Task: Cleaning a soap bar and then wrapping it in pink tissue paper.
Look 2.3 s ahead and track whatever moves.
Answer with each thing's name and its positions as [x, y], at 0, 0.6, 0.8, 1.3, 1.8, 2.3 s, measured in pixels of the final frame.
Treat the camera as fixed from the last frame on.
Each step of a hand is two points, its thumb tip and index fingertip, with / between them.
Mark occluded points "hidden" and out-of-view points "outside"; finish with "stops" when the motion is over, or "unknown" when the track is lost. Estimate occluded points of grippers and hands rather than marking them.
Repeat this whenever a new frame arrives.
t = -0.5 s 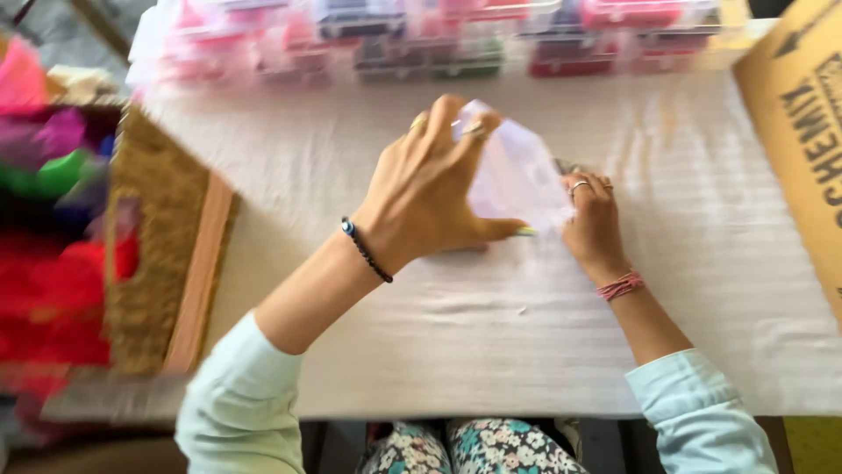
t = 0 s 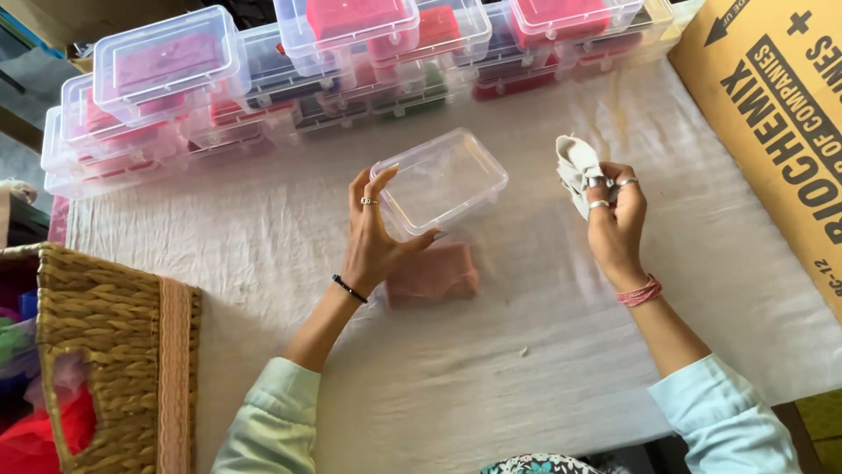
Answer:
clear plastic box: [439, 184] [427, 189] [419, 191] [418, 192] [437, 201] [452, 216]
white cleaning cloth: [580, 171] [398, 183] [436, 154] [429, 186] [432, 194] [467, 177]
left hand: [436, 232]/[391, 167] [415, 242]/[350, 165] [414, 238]/[355, 168] [410, 240]/[345, 161] [439, 251]/[370, 173] [454, 261]/[380, 178]
right hand: [594, 179]/[592, 171] [428, 227]/[396, 202] [440, 190]/[431, 161] [444, 208]/[441, 203] [443, 230]/[444, 207] [477, 210]/[466, 177]

